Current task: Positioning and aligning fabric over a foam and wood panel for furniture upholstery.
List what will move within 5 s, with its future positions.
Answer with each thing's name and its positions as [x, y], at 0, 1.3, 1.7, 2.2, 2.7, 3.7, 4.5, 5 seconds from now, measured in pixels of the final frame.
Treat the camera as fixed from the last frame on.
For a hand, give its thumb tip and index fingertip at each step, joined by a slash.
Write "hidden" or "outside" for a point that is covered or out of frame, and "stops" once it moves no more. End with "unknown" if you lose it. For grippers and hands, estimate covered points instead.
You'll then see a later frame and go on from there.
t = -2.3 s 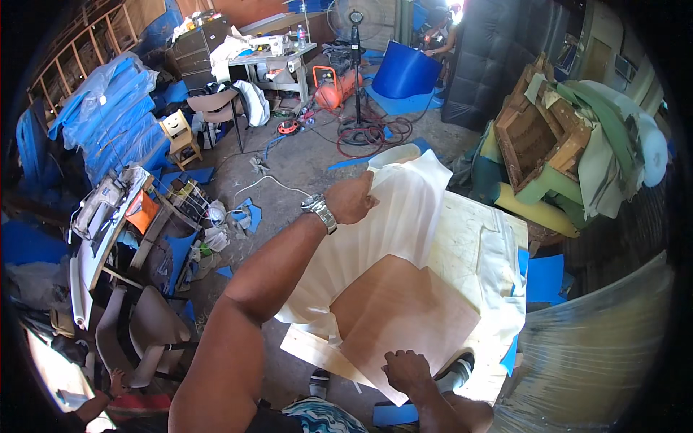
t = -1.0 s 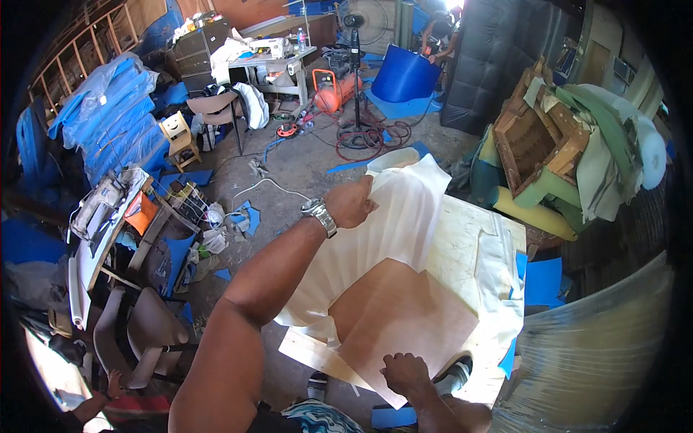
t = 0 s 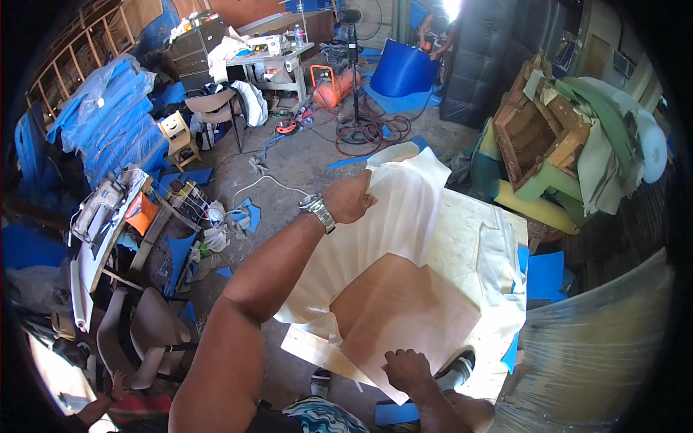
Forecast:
white upholstery fabric: [381, 227] [381, 228] [381, 227] [381, 227] [382, 228] [381, 228] [401, 224] [400, 235]
brown plywood panel: hidden hidden [404, 320] [403, 320] [404, 320] [403, 320] [379, 331] [373, 336]
left hand: [374, 201]/[365, 183] [375, 200]/[365, 183] [374, 200]/[364, 183] [374, 201]/[364, 183] [374, 201]/[365, 182] [374, 200]/[365, 183] [390, 195]/[386, 188] [381, 194]/[381, 184]

